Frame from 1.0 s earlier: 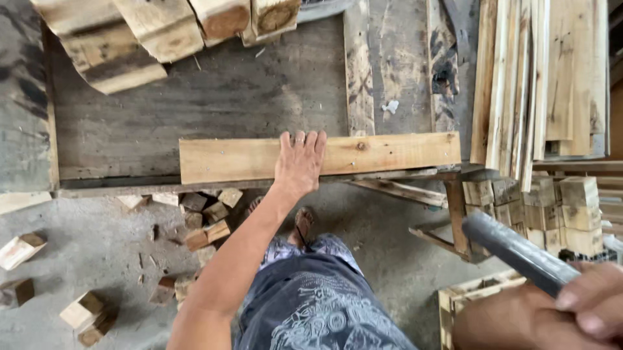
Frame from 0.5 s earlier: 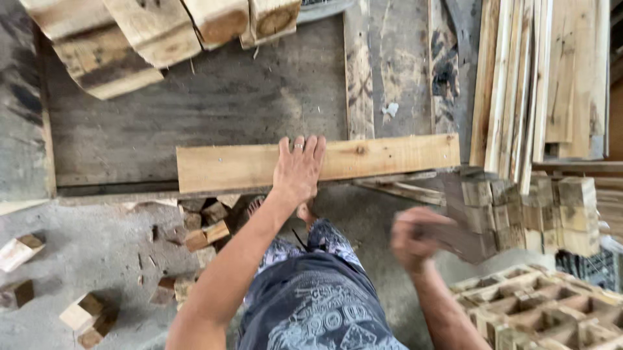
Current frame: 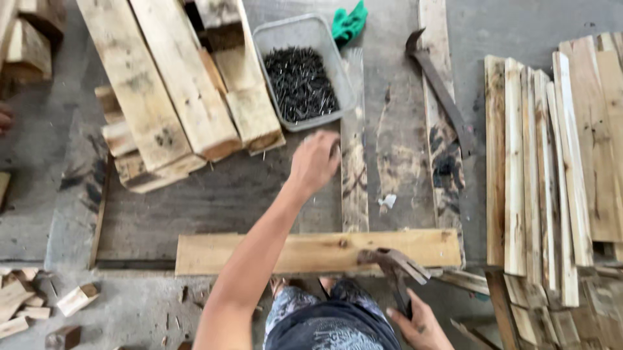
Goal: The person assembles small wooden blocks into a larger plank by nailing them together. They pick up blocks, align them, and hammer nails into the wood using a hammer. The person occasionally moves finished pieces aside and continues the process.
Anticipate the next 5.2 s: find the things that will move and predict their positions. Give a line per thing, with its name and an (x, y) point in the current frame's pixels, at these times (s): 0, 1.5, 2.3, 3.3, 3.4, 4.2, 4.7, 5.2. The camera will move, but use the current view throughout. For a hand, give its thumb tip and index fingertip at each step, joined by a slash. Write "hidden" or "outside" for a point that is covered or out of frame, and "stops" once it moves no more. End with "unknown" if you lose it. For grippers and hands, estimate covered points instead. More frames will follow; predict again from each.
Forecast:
claw hammer with dark handle: (397, 279) (391, 241) (402, 286) (467, 288) outside (387, 262) (413, 258) (498, 293)
wooden plank with blocks nailed on: (319, 252) (319, 252) (319, 252) (316, 244) (321, 238) stops
small dark nail: hidden (320, 86) hidden (325, 236) (325, 236) hidden hidden hidden
left hand: (332, 150)/(330, 137) (322, 90)/(320, 81) (314, 239)/(316, 230) (291, 225)/(283, 206) (289, 222)/(283, 222) (293, 225)/(289, 222) (293, 224)/(288, 220) (296, 232)/(290, 225)
right hand: (388, 308)/(394, 288) (383, 247)/(386, 240) (391, 311)/(396, 307) (435, 327)/(438, 315) outside/(457, 334) (373, 282)/(384, 282) (398, 291)/(412, 293) (447, 316)/(444, 307)

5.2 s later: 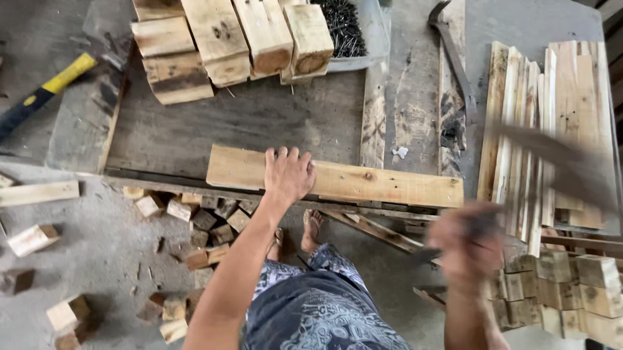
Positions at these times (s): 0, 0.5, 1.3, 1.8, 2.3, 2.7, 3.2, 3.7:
claw hammer with dark handle: (506, 204) (409, 207) (452, 177) (425, 172) (421, 186) (417, 197) (326, 141) (331, 144)
wooden plank with blocks nailed on: (333, 180) (332, 180) (304, 46) outside outside outside outside outside
left hand: (311, 168)/(305, 163) (309, 183)/(300, 147) (329, 107)/(267, 67) (293, 9)/outside outside outside (292, 28)/outside (291, 8)/outside
right hand: (458, 228)/(457, 220) (393, 232)/(400, 233) (428, 153)/(434, 151) (425, 147)/(429, 147) (417, 149)/(420, 153) (403, 167)/(406, 173) (331, 145)/(329, 158) (335, 144)/(329, 161)

